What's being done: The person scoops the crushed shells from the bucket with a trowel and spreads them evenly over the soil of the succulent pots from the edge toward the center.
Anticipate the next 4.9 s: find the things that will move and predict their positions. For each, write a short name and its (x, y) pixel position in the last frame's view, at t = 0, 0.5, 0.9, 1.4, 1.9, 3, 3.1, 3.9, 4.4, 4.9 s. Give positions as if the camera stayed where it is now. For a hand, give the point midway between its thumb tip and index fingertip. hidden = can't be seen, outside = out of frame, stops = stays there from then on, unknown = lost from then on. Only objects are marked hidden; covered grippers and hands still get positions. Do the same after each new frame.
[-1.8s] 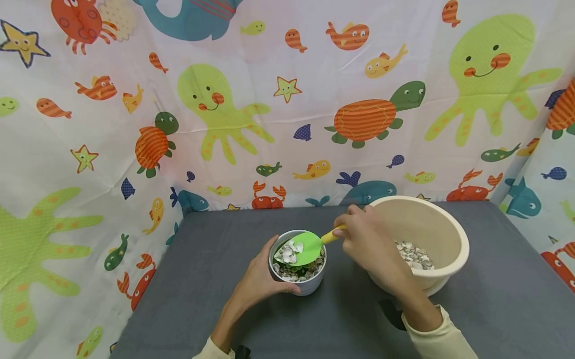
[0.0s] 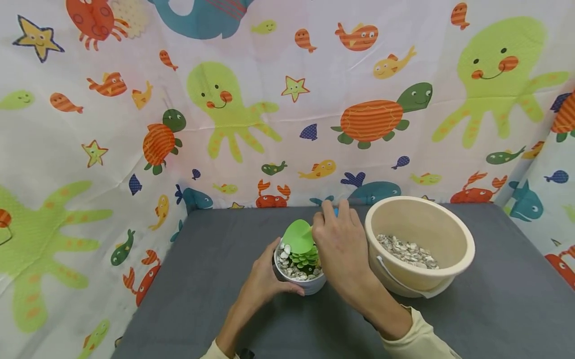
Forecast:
green trowel with yellow handle: (305, 235) (310, 230) (331, 220) (448, 222) (433, 244) (415, 240) (416, 240) (418, 238) (422, 237) (427, 235)
left hand: (294, 261) (294, 262) (292, 267) (306, 267) (385, 244) (394, 247) stops
right hand: (325, 227) (332, 223) (355, 211) (481, 221) (450, 241) (434, 233) (435, 232) (445, 232) (453, 231) (460, 229)

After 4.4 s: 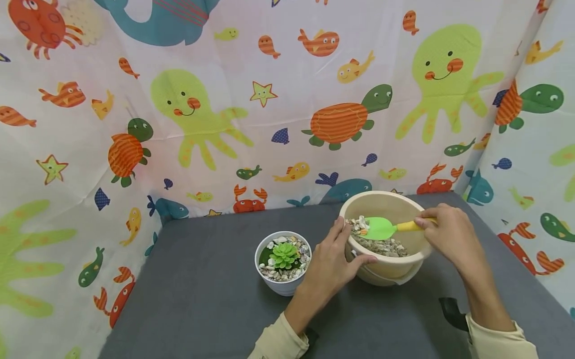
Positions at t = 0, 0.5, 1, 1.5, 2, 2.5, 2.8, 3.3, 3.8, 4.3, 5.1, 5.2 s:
green trowel with yellow handle: (391, 228) (395, 226) (397, 220) (383, 219) (365, 221) (349, 224) (340, 226) (325, 229) (307, 237) (299, 240) (291, 239) (291, 237)
left hand: (364, 240) (364, 239) (346, 239) (322, 241) (299, 242) (287, 244) (279, 246) (274, 247) (275, 252) (274, 255) stops
right hand: (417, 221) (423, 218) (427, 212) (410, 210) (391, 211) (374, 213) (363, 215) (346, 216) (327, 222) (315, 225) (305, 223) (304, 223)

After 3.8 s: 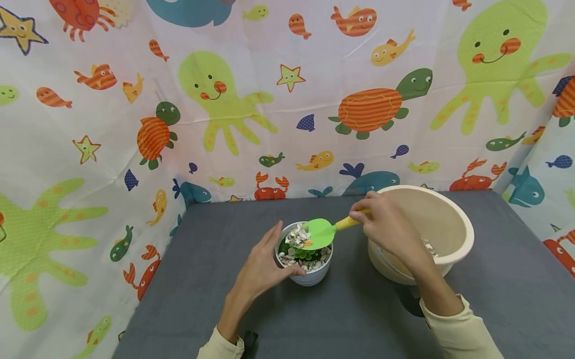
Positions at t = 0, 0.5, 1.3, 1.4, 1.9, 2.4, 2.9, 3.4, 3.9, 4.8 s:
green trowel with yellow handle: (331, 230) (322, 233) (314, 231) (314, 229) (309, 228) (306, 226) (309, 221) (321, 214) (350, 207) (439, 219)
left hand: (296, 243) (295, 246) (294, 247) (295, 248) (293, 251) (291, 255) (290, 266) (288, 280) (291, 281) (358, 254)
right hand: (352, 216) (339, 219) (329, 216) (328, 216) (326, 216) (325, 212) (329, 208) (342, 201) (376, 199) (461, 216)

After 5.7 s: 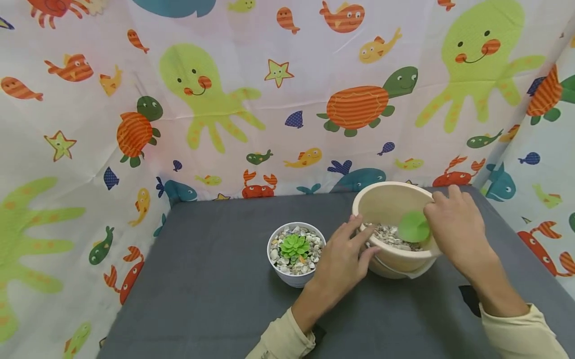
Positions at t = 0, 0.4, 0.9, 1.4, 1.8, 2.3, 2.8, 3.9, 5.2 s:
green trowel with yellow handle: (418, 225) (399, 232) (398, 230) (411, 224) (422, 223) (437, 222) (431, 219) (361, 225) (308, 243)
left hand: (377, 236) (378, 237) (378, 237) (378, 239) (379, 240) (373, 234) (350, 228) (287, 229) (288, 250)
right hand: (429, 220) (416, 227) (417, 219) (434, 214) (450, 216) (472, 216) (469, 212) (388, 214) (326, 230)

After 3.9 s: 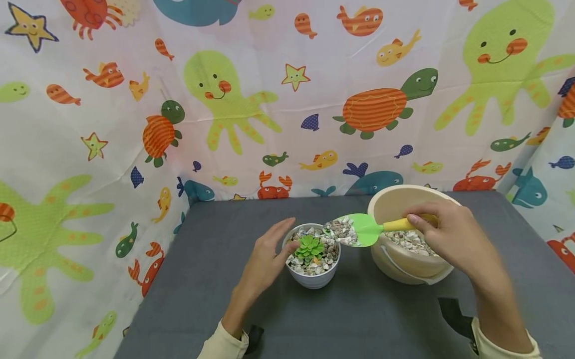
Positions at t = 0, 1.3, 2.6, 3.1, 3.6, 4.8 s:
green trowel with yellow handle: (376, 228) (322, 244) stops
left hand: (301, 230) (302, 251) (296, 262) (295, 258) (302, 252) (297, 280)
right hand: (405, 217) (340, 232) (336, 229) (338, 230) (338, 232) (342, 235)

